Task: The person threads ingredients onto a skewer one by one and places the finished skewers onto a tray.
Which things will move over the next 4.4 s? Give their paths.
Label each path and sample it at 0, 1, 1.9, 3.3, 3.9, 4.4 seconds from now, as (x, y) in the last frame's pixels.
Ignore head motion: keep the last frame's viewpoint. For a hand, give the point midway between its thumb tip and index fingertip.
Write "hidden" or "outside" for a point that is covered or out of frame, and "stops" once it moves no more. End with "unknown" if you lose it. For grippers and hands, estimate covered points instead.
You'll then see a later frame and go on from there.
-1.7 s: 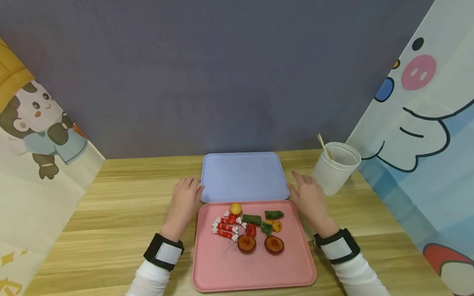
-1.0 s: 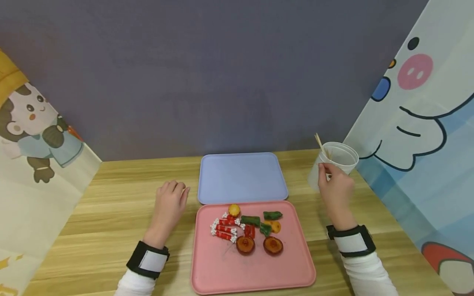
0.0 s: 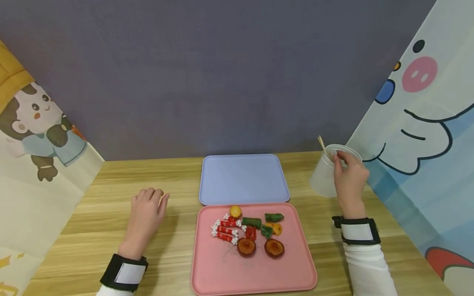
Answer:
wooden skewer: hidden hidden (360, 161) (278, 176) (273, 177) (256, 171)
left hand: (165, 198) (172, 192) (195, 176) (256, 175) (267, 187) (263, 178)
right hand: (341, 154) (348, 150) (384, 151) (308, 166) (293, 168) (297, 174)

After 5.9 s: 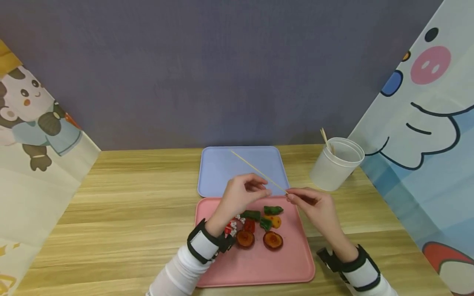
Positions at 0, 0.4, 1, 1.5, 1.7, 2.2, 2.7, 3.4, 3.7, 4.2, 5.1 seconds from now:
wooden skewer: (260, 173) (267, 176) (285, 173) (290, 174) (290, 174) (290, 172) (284, 169) (266, 164) (260, 163) (255, 169) (253, 173)
brown-orange mushroom cap: (273, 240) (273, 240) (273, 240) (274, 242) (274, 243) (275, 242) (260, 213) (232, 180) (223, 171) (214, 162) (215, 163)
left hand: (273, 190) (279, 221) (279, 244) (278, 247) (277, 245) (280, 245) (266, 219) (238, 182) (230, 172) (220, 162) (222, 162)
right hand: (292, 195) (301, 193) (316, 189) (322, 189) (321, 189) (320, 189) (315, 185) (299, 178) (294, 178) (291, 182) (288, 185)

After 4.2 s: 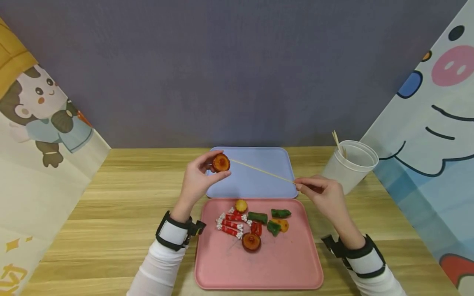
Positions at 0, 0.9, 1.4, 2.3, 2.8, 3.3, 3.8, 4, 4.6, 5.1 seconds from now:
wooden skewer: (262, 171) (261, 175) (261, 175) (257, 176) (256, 178) (255, 179) (252, 180) (252, 180) (250, 181) (248, 182)
brown-orange mushroom cap: (221, 163) (222, 163) (224, 164) (229, 167) (233, 169) (242, 174) (249, 179) (251, 180) (255, 184) (259, 188)
left hand: (227, 163) (229, 163) (231, 165) (235, 166) (239, 169) (248, 174) (256, 180) (258, 181) (262, 185) (265, 188)
right hand: (300, 185) (297, 188) (295, 189) (292, 192) (291, 194) (290, 195) (287, 196) (287, 195) (285, 196) (283, 198)

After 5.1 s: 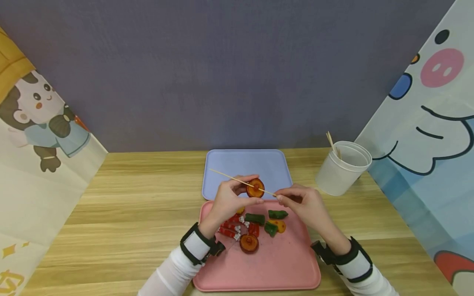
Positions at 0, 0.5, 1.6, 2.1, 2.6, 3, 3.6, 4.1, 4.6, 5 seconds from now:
wooden skewer: (244, 183) (244, 184) (247, 184) (264, 183) (279, 181) (287, 181) (289, 180) (288, 181) (288, 180) (284, 177)
brown-orange mushroom cap: (256, 188) (257, 190) (265, 194) (282, 193) (295, 193) (301, 192) (305, 192) (303, 193) (302, 192) (299, 188)
small green pepper piece: (271, 229) (271, 229) (271, 229) (271, 229) (271, 229) (271, 229) (271, 229) (273, 232) (274, 229) (270, 216)
left hand: (261, 189) (264, 191) (269, 195) (276, 215) (281, 230) (276, 234) (280, 229) (282, 228) (279, 228) (274, 219)
right hand: (279, 198) (278, 200) (279, 200) (296, 201) (310, 200) (317, 200) (320, 200) (319, 200) (318, 199) (315, 195)

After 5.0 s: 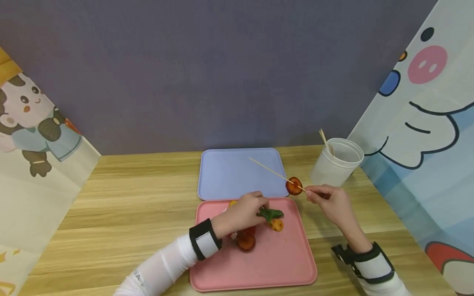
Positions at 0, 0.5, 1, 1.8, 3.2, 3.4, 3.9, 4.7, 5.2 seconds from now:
wooden skewer: (279, 175) (271, 170) (267, 168) (256, 165) (253, 166) (253, 167) (253, 168) stops
brown-orange mushroom cap: (294, 186) (286, 180) (283, 179) (274, 177) (272, 177) (272, 177) (272, 179) stops
small green pepper piece: (265, 214) (252, 190) (239, 174) (217, 150) (218, 149) (219, 149) (226, 152) (228, 154) (234, 157)
left hand: (270, 217) (256, 193) (242, 177) (217, 153) (217, 151) (217, 151) (224, 155) (226, 156) (232, 162)
right hand: (310, 192) (302, 187) (298, 185) (289, 182) (288, 182) (288, 182) (288, 183) (286, 185) (284, 187)

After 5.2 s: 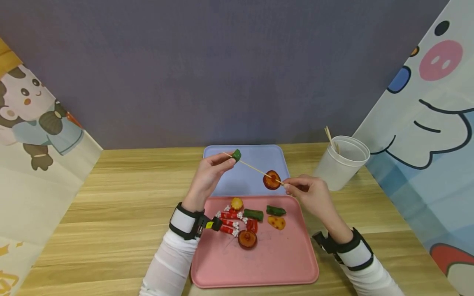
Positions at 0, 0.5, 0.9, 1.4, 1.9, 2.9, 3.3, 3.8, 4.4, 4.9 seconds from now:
wooden skewer: (255, 169) (254, 170) (254, 169) (253, 171) (250, 172) (255, 171) (269, 172) (284, 173) (289, 174) (289, 173)
brown-orange mushroom cap: (272, 180) (272, 180) (273, 182) (270, 182) (267, 184) (273, 182) (287, 184) (301, 186) stops
small green pepper piece: (236, 155) (236, 156) (236, 157) (247, 164) (258, 172) (262, 174) (276, 176) (291, 177) stops
left hand: (234, 159) (234, 162) (234, 162) (246, 169) (258, 176) (261, 182) (274, 201) (285, 220) (282, 225) (281, 226)
right hand: (287, 186) (288, 187) (288, 188) (286, 189) (282, 191) (288, 189) (302, 191) (316, 193) stops

